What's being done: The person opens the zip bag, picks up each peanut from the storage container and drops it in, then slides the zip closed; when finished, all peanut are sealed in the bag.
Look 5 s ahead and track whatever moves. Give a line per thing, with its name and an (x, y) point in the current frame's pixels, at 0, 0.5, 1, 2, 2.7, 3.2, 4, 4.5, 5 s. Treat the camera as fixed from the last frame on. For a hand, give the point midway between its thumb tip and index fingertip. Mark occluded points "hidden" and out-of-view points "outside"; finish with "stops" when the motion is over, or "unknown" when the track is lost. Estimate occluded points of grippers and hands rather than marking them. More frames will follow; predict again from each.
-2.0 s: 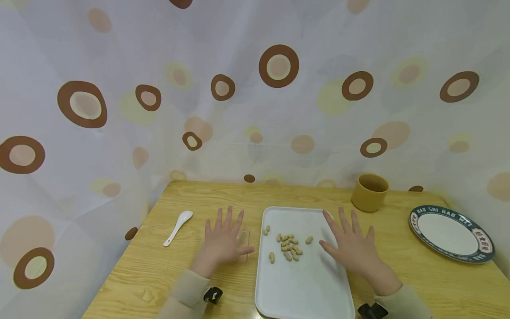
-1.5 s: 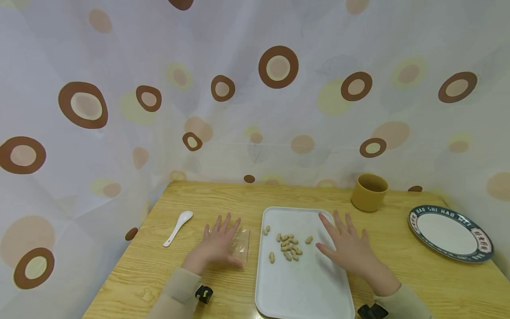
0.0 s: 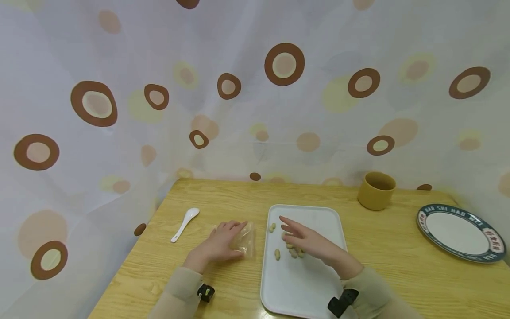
clear zip bag: (241, 239) (249, 236) (259, 237) (268, 241) (269, 242) (269, 243) (270, 241) (272, 242) (272, 246)
left hand: (252, 235) (261, 232) (271, 234) (278, 232) (279, 234) (278, 232) (277, 228) (267, 225) (273, 229)

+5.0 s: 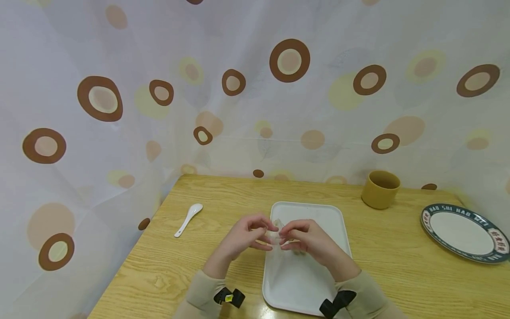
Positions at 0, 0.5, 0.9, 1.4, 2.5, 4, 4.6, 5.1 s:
clear zip bag: (275, 243) (280, 255) (281, 258) (278, 260) (277, 237) (270, 237) stops
left hand: (276, 226) (281, 233) (276, 234) (270, 242) (275, 232) (286, 225) stops
right hand: (287, 229) (287, 234) (293, 237) (298, 238) (301, 227) (304, 222) (320, 220) (321, 228)

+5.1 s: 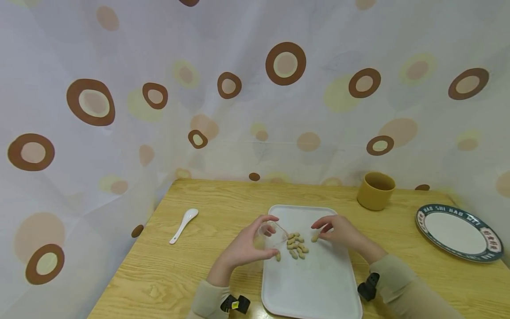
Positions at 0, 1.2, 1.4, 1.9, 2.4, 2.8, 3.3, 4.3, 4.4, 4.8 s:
peanut in shell: (315, 238) (315, 239) (316, 233) (307, 216) (289, 214) (279, 222) (273, 225) hidden hidden hidden
right hand: (319, 231) (320, 235) (321, 231) (313, 214) (297, 212) (288, 219) (281, 223) (292, 221) (295, 223) (301, 229)

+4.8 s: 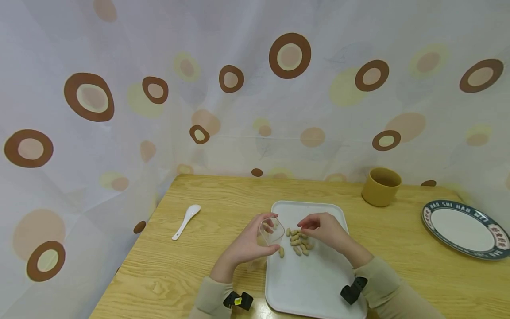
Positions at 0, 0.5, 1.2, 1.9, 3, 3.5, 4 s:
peanut in shell: (304, 236) (304, 236) (303, 235) (300, 220) (279, 217) hidden hidden
right hand: (304, 226) (309, 230) (309, 234) (307, 220) (288, 218) (287, 219) (301, 218)

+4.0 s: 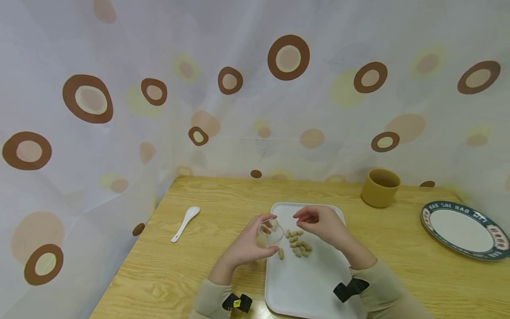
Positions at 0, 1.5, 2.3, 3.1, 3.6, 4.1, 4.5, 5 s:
pair of peanuts in shell: (296, 233) (296, 233) (298, 232) (296, 216) (283, 219) (274, 224) hidden hidden
right hand: (300, 219) (305, 229) (307, 231) (307, 217) (294, 219) (286, 224) (291, 219) (299, 220)

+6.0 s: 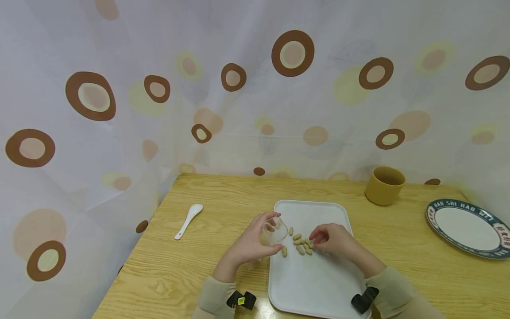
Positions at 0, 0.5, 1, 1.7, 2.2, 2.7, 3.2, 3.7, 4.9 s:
peanut in shell: (309, 243) (309, 242) (308, 228) (293, 224) (280, 225) hidden hidden hidden hidden
right hand: (315, 241) (315, 241) (315, 228) (301, 223) (289, 224) (292, 220) (306, 223) (312, 228) (308, 244)

